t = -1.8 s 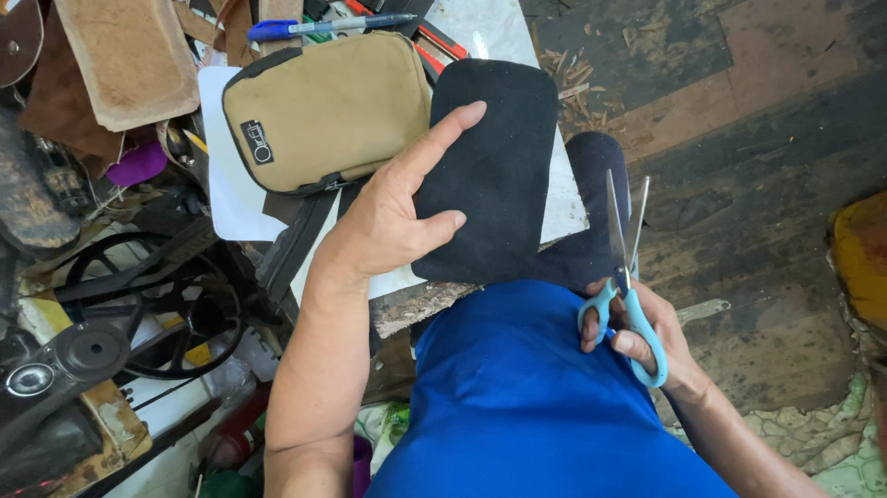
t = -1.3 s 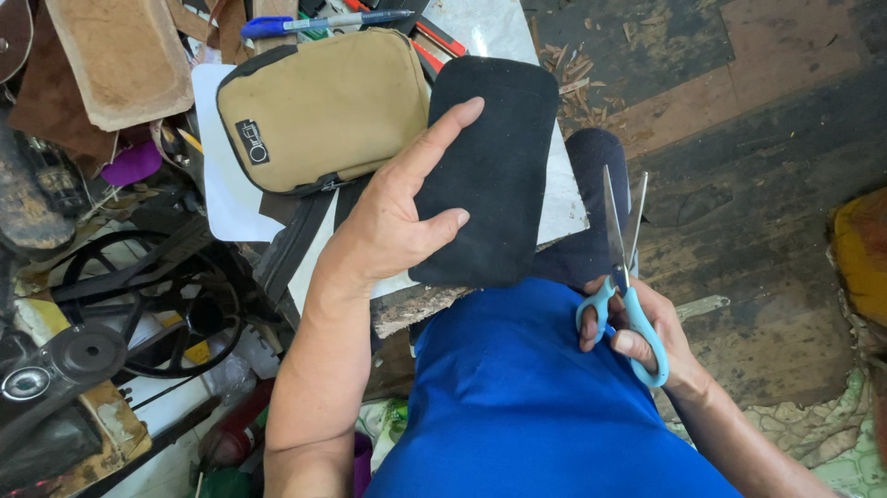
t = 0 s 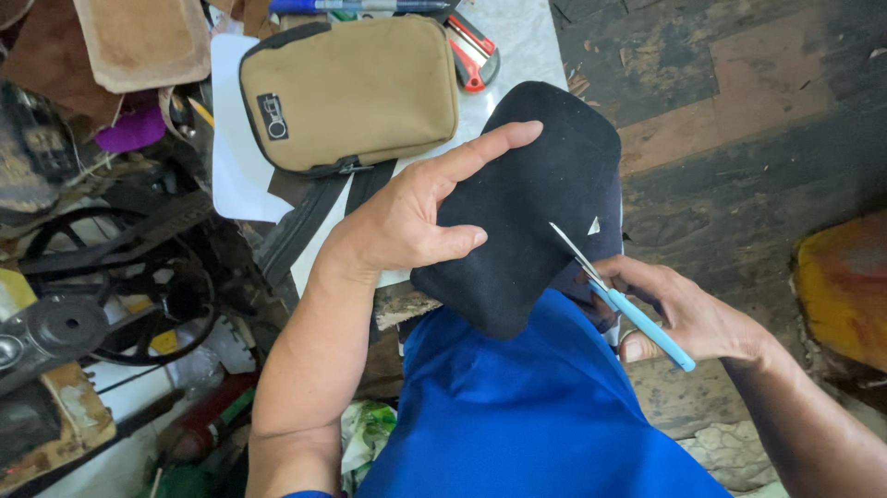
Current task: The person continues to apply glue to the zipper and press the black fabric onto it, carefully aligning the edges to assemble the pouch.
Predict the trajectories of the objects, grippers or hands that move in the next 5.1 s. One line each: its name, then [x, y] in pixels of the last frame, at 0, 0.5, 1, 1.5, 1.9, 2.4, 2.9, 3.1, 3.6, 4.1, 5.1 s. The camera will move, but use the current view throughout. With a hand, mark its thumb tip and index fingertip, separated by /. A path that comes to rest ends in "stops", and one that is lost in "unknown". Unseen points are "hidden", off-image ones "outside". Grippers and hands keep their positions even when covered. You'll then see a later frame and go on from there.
black fabric piece: [524, 208] [512, 217] [513, 233] [506, 235] [504, 232] [501, 232] [499, 232] [499, 233] [500, 232] [499, 230] [505, 227]
light blue handled scissors: [611, 293] [610, 298] [612, 306] [616, 305] [614, 307] [610, 308] [609, 308] [609, 308] stops
left hand: [473, 234]/[529, 132] [463, 238]/[530, 142] [463, 247]/[540, 180] [464, 246]/[539, 181] [465, 244]/[537, 179] stops
right hand: [622, 359]/[581, 291] [617, 357]/[579, 293] [620, 361]/[586, 313] [623, 358]/[585, 302] [622, 359]/[583, 304] [620, 364]/[582, 308] [617, 363]/[583, 314] [618, 363]/[581, 311] [617, 364]/[582, 313] [617, 362]/[578, 312] [626, 372]/[577, 322]

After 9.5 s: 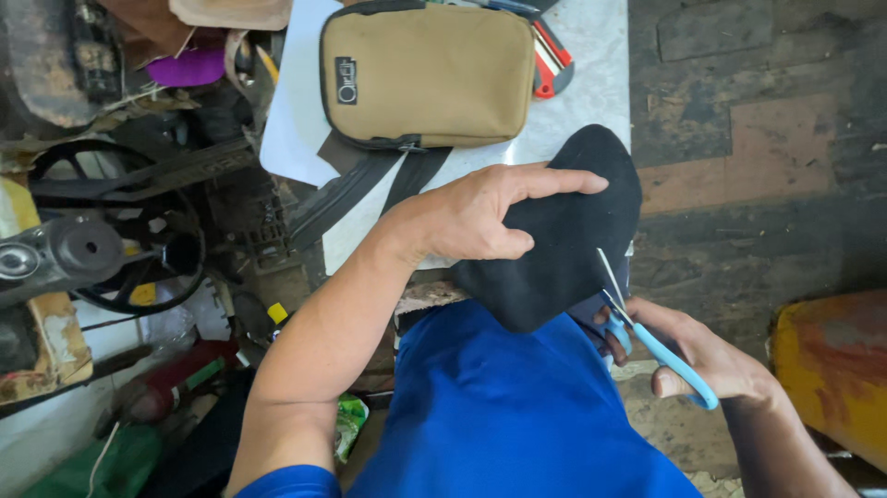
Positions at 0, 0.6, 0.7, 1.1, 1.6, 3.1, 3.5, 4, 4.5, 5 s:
black fabric piece: [557, 231] [570, 224] [570, 224] [570, 226] [571, 226] [571, 224] [571, 219] [604, 191] [601, 198] [581, 214]
light blue handled scissors: [638, 325] [642, 322] [641, 322] [641, 322] [638, 322] [633, 321] [632, 318] [652, 304] [639, 285] [633, 304]
left hand: [510, 238]/[601, 186] [519, 235]/[609, 182] [520, 236]/[609, 183] [523, 237]/[610, 183] [524, 238]/[611, 185] [522, 235]/[612, 184] [524, 233]/[613, 182] [563, 222]/[630, 153] [563, 221]/[619, 137] [544, 224]/[610, 153]
right hand: [657, 378]/[598, 332] [664, 380]/[608, 335] [664, 381]/[602, 327] [665, 381]/[607, 337] [660, 382]/[605, 328] [650, 381]/[609, 322] [647, 379]/[609, 322] [651, 363]/[619, 312] [620, 333]/[605, 289] [631, 362]/[595, 311]

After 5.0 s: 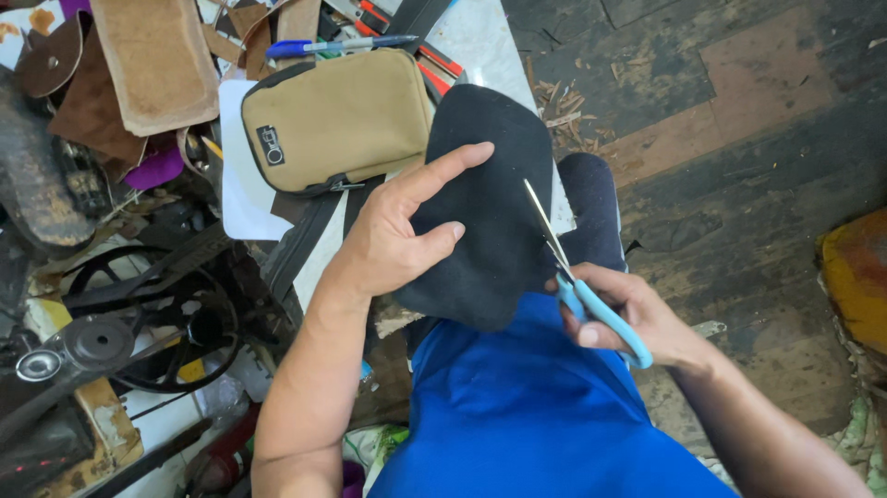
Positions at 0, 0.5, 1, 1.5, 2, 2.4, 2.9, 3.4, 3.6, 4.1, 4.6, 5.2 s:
black fabric piece: [481, 210] [487, 217] [487, 215] [493, 203] [501, 205] [503, 202] [501, 197] [500, 197] [500, 198] [500, 213] [509, 221] [508, 220]
light blue handled scissors: [572, 279] [578, 290] [577, 287] [579, 265] [573, 262] [573, 262] [570, 259] [568, 259] [568, 258] [572, 265] [575, 258] [572, 254]
left hand: [453, 228]/[486, 150] [454, 234]/[512, 164] [453, 231]/[515, 163] [470, 225]/[487, 145] [482, 234]/[474, 165] [480, 238]/[465, 171] [480, 233]/[466, 168] [478, 234]/[464, 167] [478, 235]/[463, 168] [483, 229]/[464, 165] [486, 233]/[478, 173] [486, 234]/[478, 174]
right hand: [578, 336]/[545, 294] [600, 357]/[560, 301] [595, 346]/[556, 297] [570, 322]/[557, 290] [549, 308]/[543, 264] [547, 309]/[544, 264] [542, 309]/[544, 262] [541, 310]/[545, 265] [540, 311]/[545, 268] [544, 314]/[543, 263] [541, 305]/[540, 255] [541, 297]/[542, 254]

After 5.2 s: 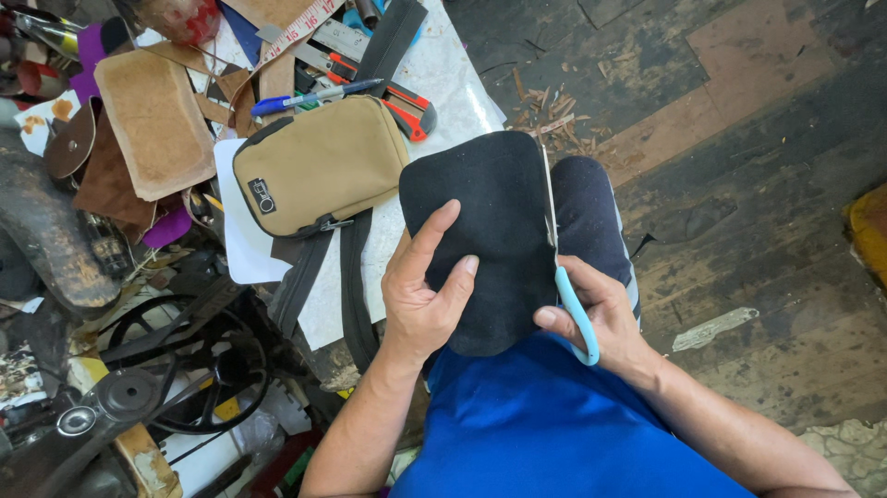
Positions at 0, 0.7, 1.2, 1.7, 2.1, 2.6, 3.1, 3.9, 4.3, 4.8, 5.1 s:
black fabric piece: [484, 241] [482, 243] [491, 253] [496, 252] [489, 250] [482, 248] [475, 253] [465, 249] [482, 259] stops
left hand: [467, 255]/[448, 201] [466, 260]/[444, 207] [472, 273]/[460, 223] [475, 279]/[473, 237] [467, 275]/[460, 230] [462, 275]/[451, 226] [457, 274]/[438, 222] [445, 276]/[439, 214] [458, 288]/[466, 233] [460, 290]/[471, 237] [460, 293]/[471, 241]
right hand: [532, 309]/[531, 266] [538, 318]/[536, 276] [535, 309]/[533, 264] [535, 308]/[531, 260] [535, 305]/[534, 260] [537, 306]/[534, 261] [538, 314]/[536, 268] [548, 328]/[542, 283] stops

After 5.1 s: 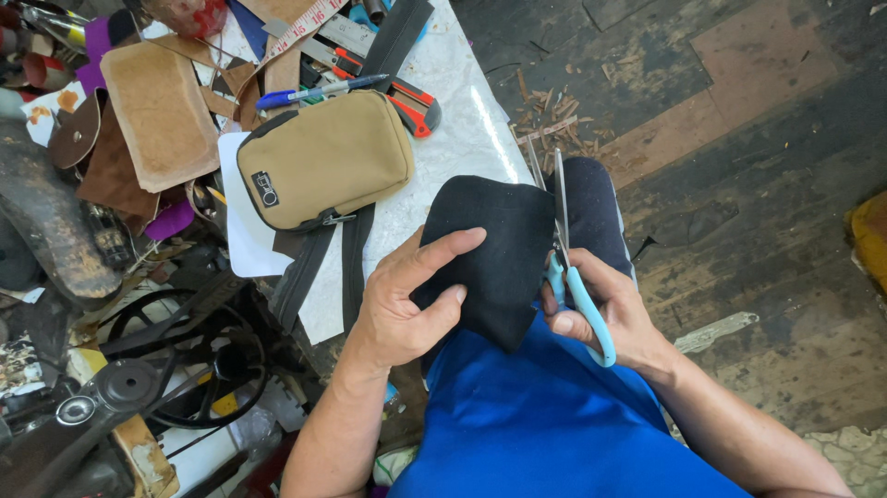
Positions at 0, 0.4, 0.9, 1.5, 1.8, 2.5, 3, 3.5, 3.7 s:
black fabric piece: [485, 259] [477, 253] [468, 257] [444, 268] [435, 277] [430, 281] [442, 292] stops
light blue handled scissors: [565, 263] [567, 264] [570, 272] [568, 287] [572, 297] [576, 304] [571, 300] stops
left hand: [460, 287]/[472, 234] [453, 285]/[461, 230] [440, 285]/[446, 229] [425, 283]/[432, 234] [419, 287]/[432, 236] [415, 290]/[432, 238] [430, 298]/[459, 239] [425, 296]/[454, 236] [426, 296]/[453, 234]
right hand: [546, 326]/[540, 281] [550, 323]/[539, 275] [555, 329]/[547, 282] [564, 350]/[550, 298] [571, 354]/[556, 304] [577, 363]/[564, 315] [567, 364]/[551, 311] [573, 357]/[557, 307] [569, 355]/[556, 309]

